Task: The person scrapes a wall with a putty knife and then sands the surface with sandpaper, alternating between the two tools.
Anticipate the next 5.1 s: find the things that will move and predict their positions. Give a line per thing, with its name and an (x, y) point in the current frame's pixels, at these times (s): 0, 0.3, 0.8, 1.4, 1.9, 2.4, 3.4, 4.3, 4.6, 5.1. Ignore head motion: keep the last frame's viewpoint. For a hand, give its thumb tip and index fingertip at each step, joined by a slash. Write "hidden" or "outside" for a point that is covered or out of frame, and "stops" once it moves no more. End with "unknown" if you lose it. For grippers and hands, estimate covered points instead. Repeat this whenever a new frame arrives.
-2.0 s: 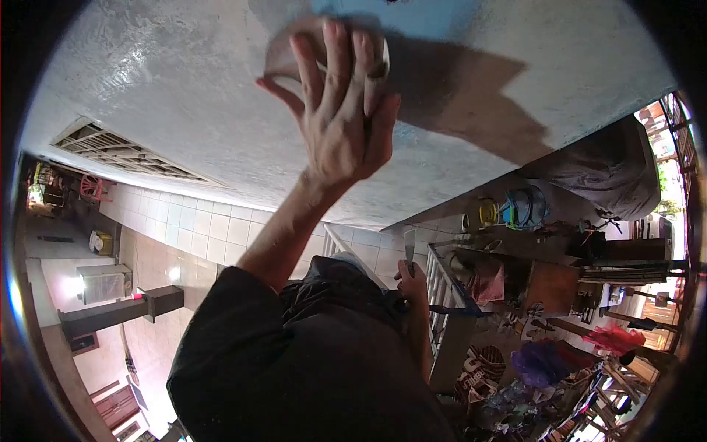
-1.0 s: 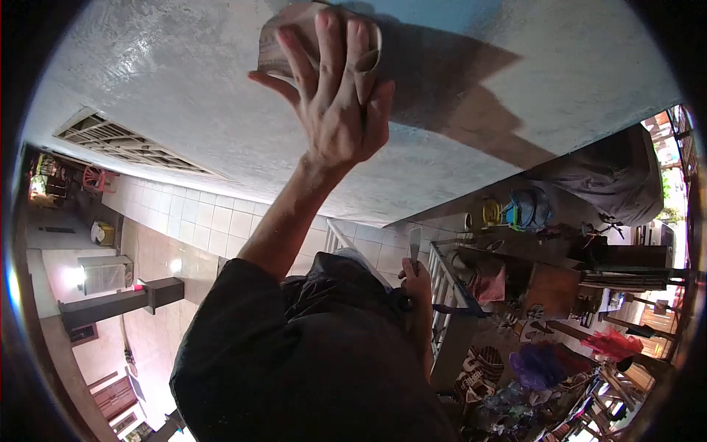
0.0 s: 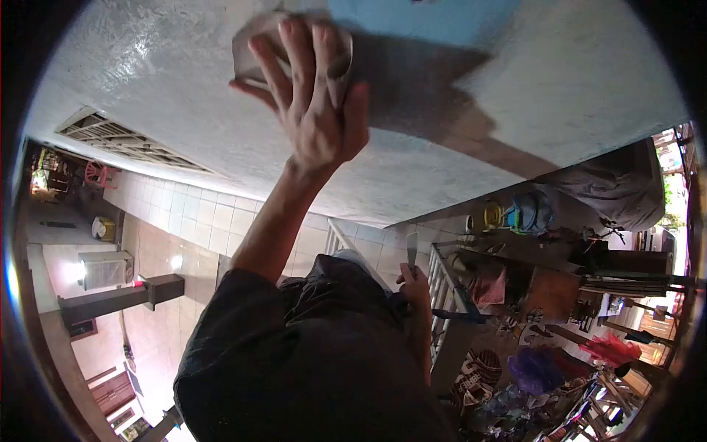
brown sandpaper sheet: (293, 55) (314, 64) (347, 80) (431, 83) (463, 221) (460, 203) (343, 70) (378, 132) (373, 86) (338, 144)
metal putty knife: (412, 254) (412, 256) (413, 256) (417, 256) (430, 261) (418, 263) (398, 266) (393, 268) (398, 266) (451, 248)
right hand: (404, 264)/(402, 268) (404, 264)/(401, 268) (404, 265)/(402, 269) (406, 267)/(405, 267) (420, 264)/(417, 268) (414, 265)/(413, 268) (395, 272)/(397, 275) (392, 278)/(391, 280) (395, 271)/(396, 273) (442, 259)/(436, 258)

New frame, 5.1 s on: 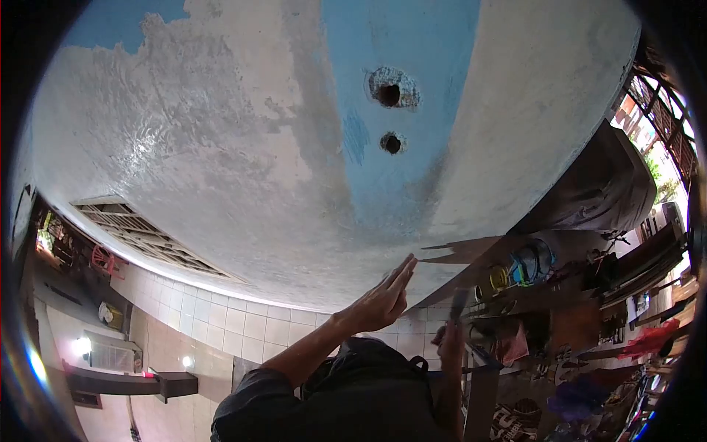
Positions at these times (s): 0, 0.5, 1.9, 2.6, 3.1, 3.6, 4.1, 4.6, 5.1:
brown sandpaper sheet: (356, 246) (340, 287) (404, 223) (405, 275) (400, 285) (406, 278) (403, 282) (396, 288) (399, 276)
metal putty knife: (456, 312) (443, 258) (440, 226) (445, 218) (438, 228) (446, 218) (444, 221) (438, 227) (447, 210)
left hand: (405, 294)/(415, 262) (390, 278)/(396, 265) (435, 206)/(435, 233) (438, 190)/(445, 214) (437, 188)/(444, 213) (442, 178)/(447, 205) (439, 184)/(444, 211) (433, 186)/(440, 212) (436, 180)/(442, 209)
right hand: (450, 322)/(446, 323) (450, 277)/(449, 244) (449, 246)/(458, 209) (453, 245)/(452, 208) (445, 251)/(448, 213) (457, 241)/(458, 201) (457, 244)/(456, 203) (447, 248)/(452, 207) (454, 238)/(454, 200)

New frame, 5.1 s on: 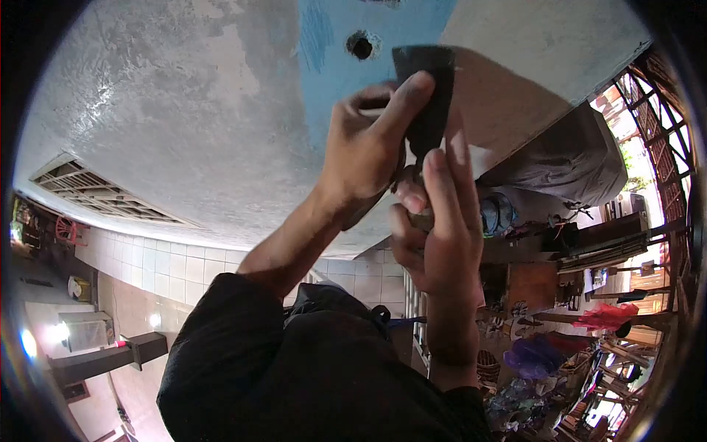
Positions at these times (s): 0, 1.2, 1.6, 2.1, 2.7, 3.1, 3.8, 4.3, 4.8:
brown sandpaper sheet: (360, 210) (359, 211) (353, 222) (354, 217) (341, 222) (346, 212) (341, 221) (328, 219) (331, 222)
metal putty knife: (424, 133) (415, 136) (403, 151) (407, 147) (398, 160) (403, 142) (397, 147) (388, 148) (388, 154)
left hand: (414, 94)/(418, 132) (404, 92)/(413, 129) (402, 107)/(408, 141) (399, 99)/(408, 134) (391, 106)/(403, 141) (391, 98)/(400, 137) (385, 106)/(397, 137) (378, 103)/(384, 139) (381, 106)/(388, 145)
right hand: (434, 166)/(432, 123) (424, 165)/(425, 122) (413, 182)/(417, 140) (414, 177)/(417, 137) (412, 178)/(416, 138) (420, 165)/(414, 125) (408, 168)/(410, 127) (398, 171)/(392, 134) (400, 171)/(401, 136)

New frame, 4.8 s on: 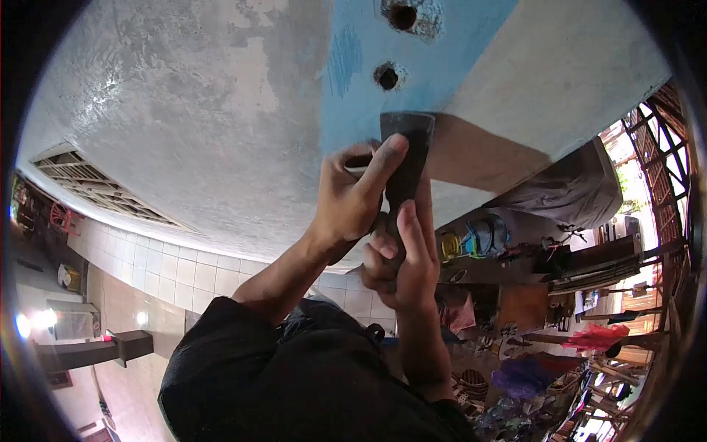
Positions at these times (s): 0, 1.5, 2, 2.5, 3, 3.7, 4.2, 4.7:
brown sandpaper sheet: (342, 250) (347, 252) (339, 245) (330, 258) (335, 245) (325, 257) (327, 248) (321, 254)
metal putty knife: (402, 186) (398, 182) (397, 171) (384, 185) (388, 166) (379, 183) (377, 169) (371, 182)
left hand: (401, 138)/(403, 176) (389, 140)/(396, 172) (388, 125)/(395, 160) (377, 137)/(387, 169) (376, 126)/(389, 156) (369, 136)/(383, 165) (364, 125)/(380, 156) (355, 136)/(371, 163)
right hand: (413, 204)/(414, 166) (406, 205)/(411, 161) (400, 204)/(404, 160) (395, 199)/(401, 155) (395, 196)/(399, 148) (390, 199)/(397, 153) (386, 198)/(392, 148) (381, 201)/(384, 157)

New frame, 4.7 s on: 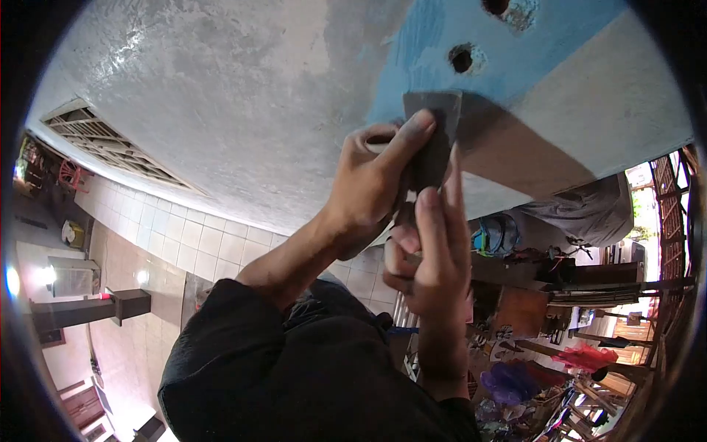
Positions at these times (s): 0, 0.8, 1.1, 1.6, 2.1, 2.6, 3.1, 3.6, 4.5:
brown sandpaper sheet: (360, 242) (361, 243) (352, 237) (358, 236) (381, 240) (426, 251) (438, 260) (448, 268) (370, 141)
metal putty knife: (426, 170) (416, 166) (407, 159) (408, 153) (485, 247) (444, 298) (453, 298) (471, 286) (426, 272)
left hand: (418, 117)/(428, 149) (408, 116)/(419, 150) (403, 110)/(414, 144) (400, 97)/(414, 128) (399, 205)/(414, 198) (429, 221)/(458, 222) (439, 234)/(474, 226) (429, 244)/(456, 251) (404, 152)/(410, 106)
right hand: (437, 193)/(440, 144) (421, 198)/(423, 147) (414, 191)/(423, 141) (416, 181)/(418, 128) (460, 265)/(483, 243) (438, 311)/(449, 289) (446, 294)/(435, 303) (457, 284)/(455, 280) (416, 269)/(406, 269)

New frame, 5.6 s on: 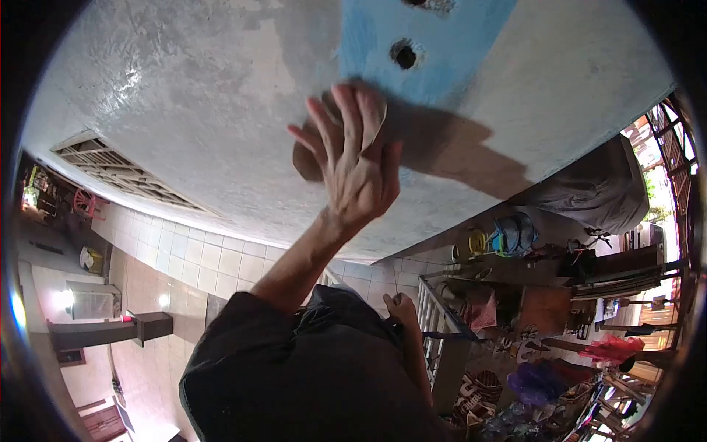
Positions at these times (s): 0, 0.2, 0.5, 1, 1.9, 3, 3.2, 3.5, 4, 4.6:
brown sandpaper sheet: (338, 133) (334, 128) (332, 106) (338, 144) (316, 123) (342, 137) (330, 94) (309, 93) (323, 142) (337, 116)
left hand: (396, 142)/(367, 93) (394, 138)/(360, 87) (392, 126)/(365, 69) (386, 152)/(364, 106) (380, 130)/(352, 78) (390, 156)/(377, 110) (390, 118)/(377, 56) (360, 109)/(348, 55) (374, 144)/(355, 93) (392, 131)/(369, 76)

